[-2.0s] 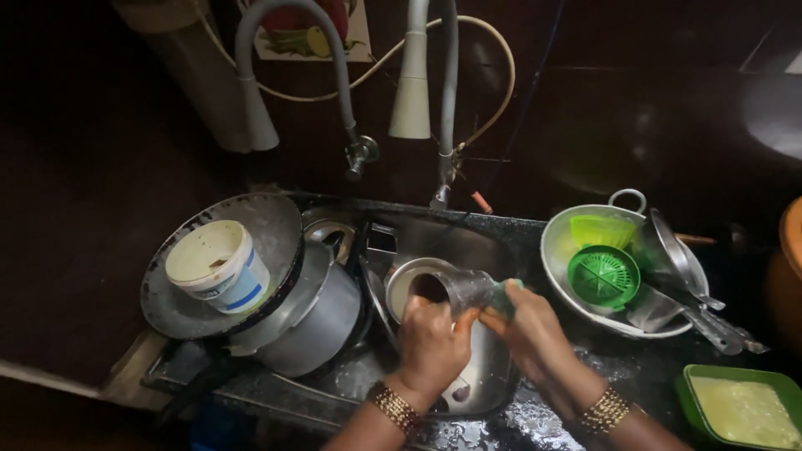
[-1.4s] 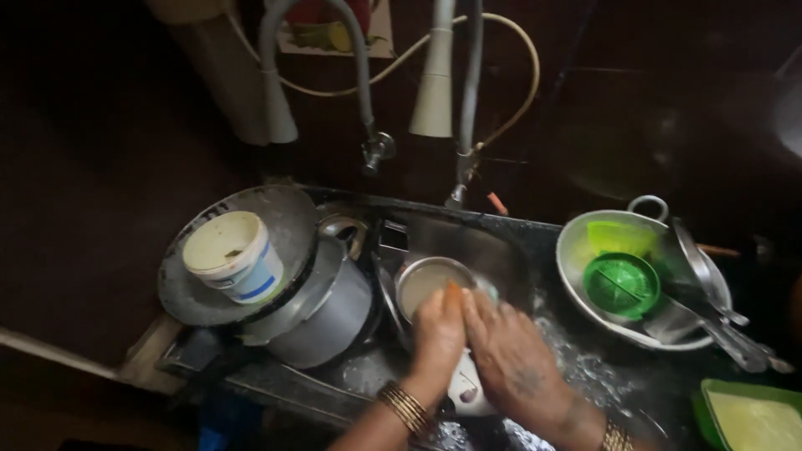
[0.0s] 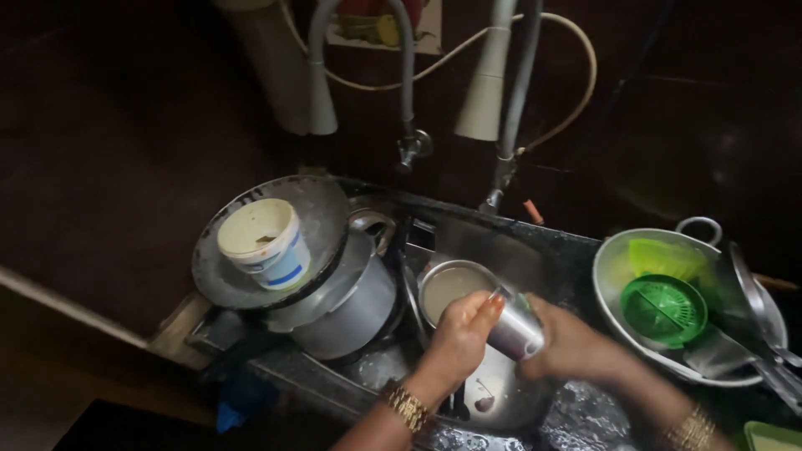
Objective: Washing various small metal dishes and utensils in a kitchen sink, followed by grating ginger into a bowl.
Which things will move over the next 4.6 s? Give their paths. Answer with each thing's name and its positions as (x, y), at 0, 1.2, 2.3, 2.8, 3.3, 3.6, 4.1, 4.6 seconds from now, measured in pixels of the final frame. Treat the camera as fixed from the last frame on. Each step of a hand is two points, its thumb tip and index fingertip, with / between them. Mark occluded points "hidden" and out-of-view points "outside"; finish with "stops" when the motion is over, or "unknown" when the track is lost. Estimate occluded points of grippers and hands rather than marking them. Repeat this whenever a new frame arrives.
steel tumbler: (511, 326) (486, 341) (502, 342) (488, 353) (484, 346) (515, 369) (506, 347) outside
green scrub pad: (531, 308) (562, 336) hidden hidden hidden hidden hidden hidden
left hand: (496, 300)/(503, 318) (471, 274)/(500, 289) (508, 297)/(516, 298) (493, 300)/(505, 302) (507, 310)/(511, 309) (525, 317)/(522, 309) (502, 306)/(510, 311) (590, 336)/(592, 331)
right hand: (531, 367)/(514, 298) (538, 341)/(524, 330) (516, 369)/(505, 341) unknown

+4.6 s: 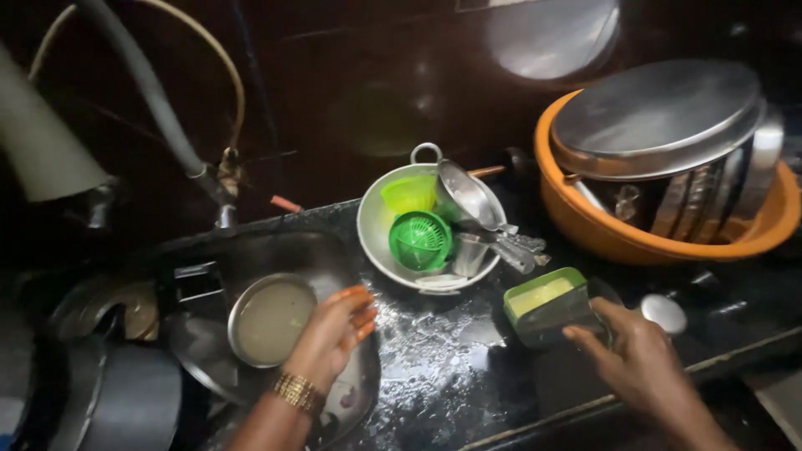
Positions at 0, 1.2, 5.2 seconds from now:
steel tumbler: (558, 319) (307, 223) (307, 223)
steel box grater: (200, 293) (200, 293) (241, 251)
left hand: (362, 297)/(364, 290) (360, 272)/(341, 251) (224, 235)/(213, 245)
right hand: (557, 332)/(574, 305) (503, 291)/(505, 286) unknown

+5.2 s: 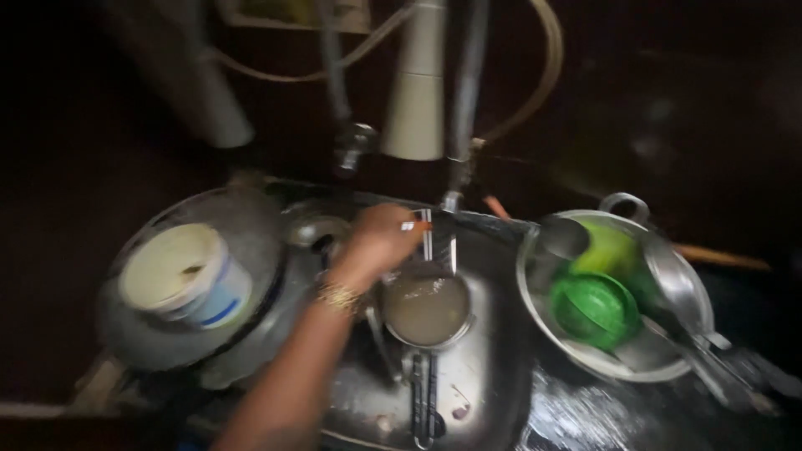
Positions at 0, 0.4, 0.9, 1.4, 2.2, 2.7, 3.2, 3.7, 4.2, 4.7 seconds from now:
green scrub pad: hidden outside outside outside (506, 423) outside (531, 397) (477, 394) (488, 412) (550, 394)
steel box grater: (432, 248) (434, 364) (483, 418) (504, 426) (514, 421) (523, 406) (510, 414) (528, 415) (514, 418) (509, 415)
left hand: (423, 227)/(406, 230) (385, 333)/(376, 349) (428, 399)/(407, 414) outside/(451, 383) outside/(466, 394) (467, 419)/(464, 385) outside/(470, 380) (479, 449)/(472, 383) outside/(470, 385) outside/(467, 385)

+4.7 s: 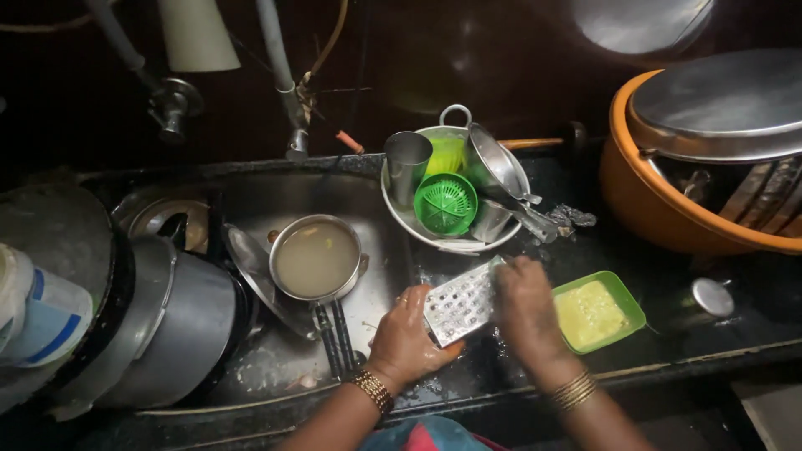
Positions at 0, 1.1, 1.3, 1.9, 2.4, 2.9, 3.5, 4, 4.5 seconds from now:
green scrub pad: (497, 267) (478, 306) (492, 298) (450, 321) (502, 296) (504, 300) (506, 304) (518, 289) (506, 281)
right hand: (495, 286)/(492, 271) (492, 318)/(483, 301) (490, 324)/(479, 305) (481, 324)/(472, 311) (498, 312)/(491, 299) (502, 320)/(494, 308) (510, 313)/(502, 298) (524, 298)/(510, 284) (514, 296)/(508, 277)

